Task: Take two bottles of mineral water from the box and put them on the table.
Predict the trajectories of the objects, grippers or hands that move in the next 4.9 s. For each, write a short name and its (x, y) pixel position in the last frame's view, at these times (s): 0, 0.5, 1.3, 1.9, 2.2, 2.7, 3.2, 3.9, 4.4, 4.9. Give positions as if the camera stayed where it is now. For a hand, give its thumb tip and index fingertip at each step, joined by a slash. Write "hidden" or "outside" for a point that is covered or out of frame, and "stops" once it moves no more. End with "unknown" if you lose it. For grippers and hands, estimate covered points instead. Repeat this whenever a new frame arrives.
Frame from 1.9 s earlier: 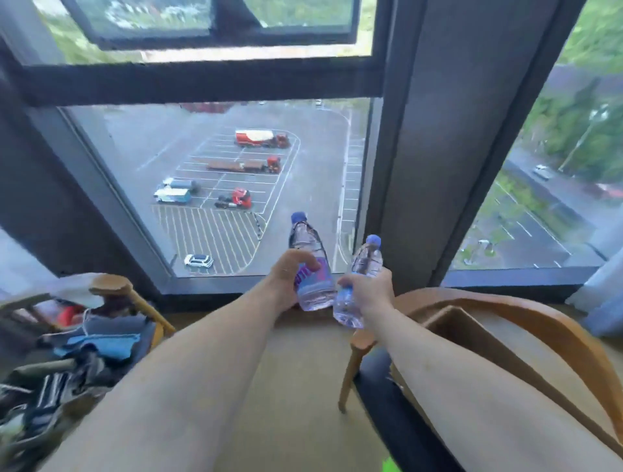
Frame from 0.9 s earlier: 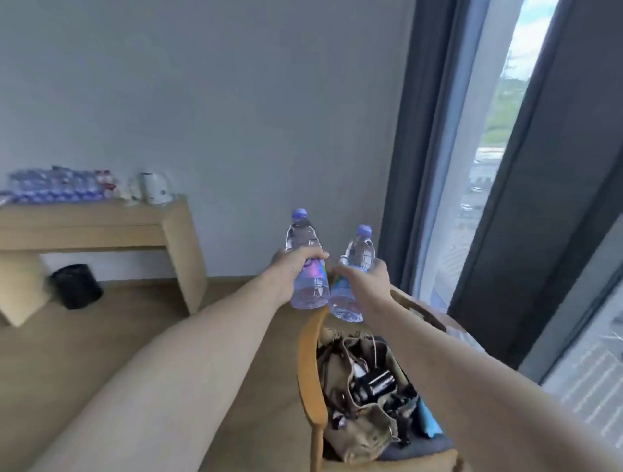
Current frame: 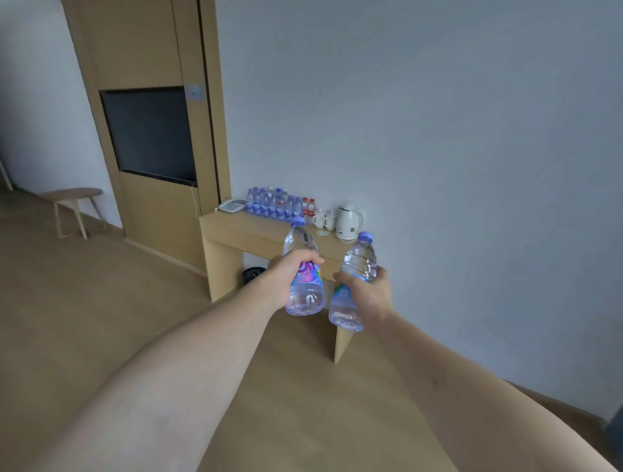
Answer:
purple-capped water bottle: (303, 268) (256, 232) (236, 193) (237, 187) (254, 188) (277, 184) (281, 187) (284, 202) (285, 209) (285, 210)
purple-capped water bottle: (353, 282) (292, 238) (260, 200) (259, 195) (272, 196) (294, 192) (298, 196) (301, 215) (304, 216) (306, 214)
left hand: (326, 264)/(317, 269) (271, 227)/(267, 233) (246, 190)/(245, 197) (243, 173)/(247, 186) (258, 173)/(261, 185) (282, 174)/(283, 182) (287, 179)/(287, 185) (290, 197)/(292, 200) (290, 206)/(292, 205) (290, 208)/(291, 205)
right hand: (335, 275)/(358, 268) (276, 230)/(293, 227) (249, 193)/(260, 192) (250, 184)/(261, 189) (264, 183)/(274, 189) (287, 183)/(296, 186) (293, 185)/(299, 190) (294, 207)/(303, 206) (303, 211)/(303, 206) (305, 206)/(307, 204)

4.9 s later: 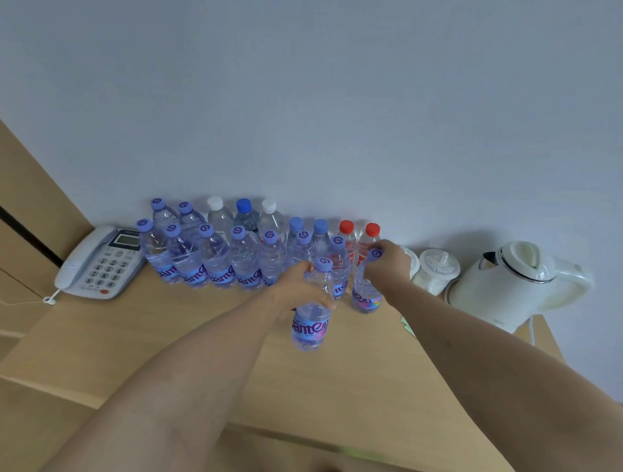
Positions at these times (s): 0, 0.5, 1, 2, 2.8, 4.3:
purple-capped water bottle: (313, 306) (312, 299) (305, 296) (239, 287) (138, 274) hidden
purple-capped water bottle: (369, 282) (363, 278) (364, 274) stops
left hand: (336, 304)/(319, 271) (332, 299)/(319, 266) (322, 297)/(311, 265) (256, 284)/(241, 250) (155, 271)/(146, 246) (194, 240)/(184, 193)
right hand: (373, 272)/(370, 255) (363, 267)/(363, 248) (371, 262)/(363, 245) (272, 252)/(283, 244) (173, 254)/(187, 252) (201, 256)/(228, 243)

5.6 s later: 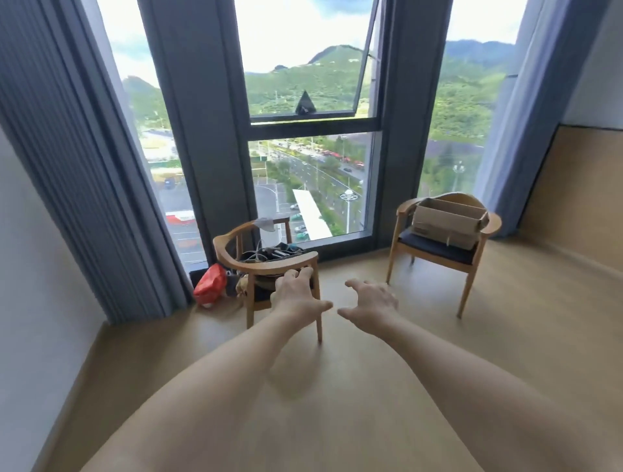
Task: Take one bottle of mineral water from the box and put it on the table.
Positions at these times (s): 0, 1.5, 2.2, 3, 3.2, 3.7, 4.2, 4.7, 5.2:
purple-capped water bottle: hidden hidden (440, 229) (440, 229) (438, 229) (436, 233) (438, 204) (390, 167) (324, 168)
left hand: (334, 300)/(310, 268) (446, 205)/(441, 198) (433, 197)/(430, 194) (433, 219)/(430, 220) (430, 224)/(428, 227) (430, 225)/(428, 228) (431, 193)/(429, 194) (379, 163)/(374, 162) (319, 173)/(311, 173)
right hand: (335, 306)/(344, 282) (451, 208)/(458, 206) (439, 194)/(445, 195) (438, 220)/(440, 220) (439, 227)/(437, 224) (436, 229)/(441, 230) (435, 201)/(442, 199) (391, 168)/(394, 165) (328, 172)/(325, 168)

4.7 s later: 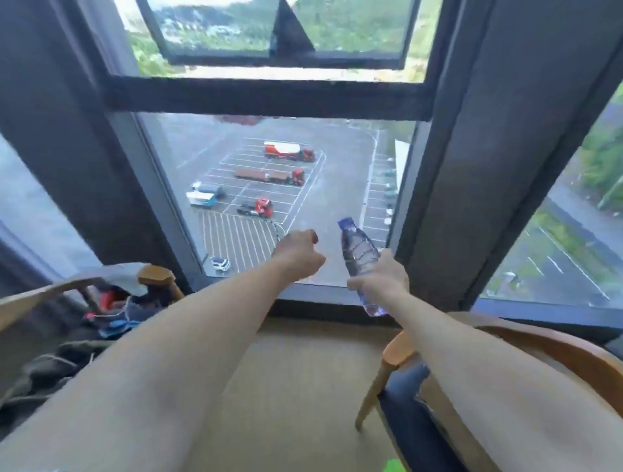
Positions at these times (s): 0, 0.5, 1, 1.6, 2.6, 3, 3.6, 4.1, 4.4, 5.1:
purple-capped water bottle: (363, 267) outside outside hidden hidden hidden hidden hidden hidden hidden
left hand: (319, 254)/(316, 239) outside unknown
right hand: (347, 284)/(372, 266) outside outside unknown

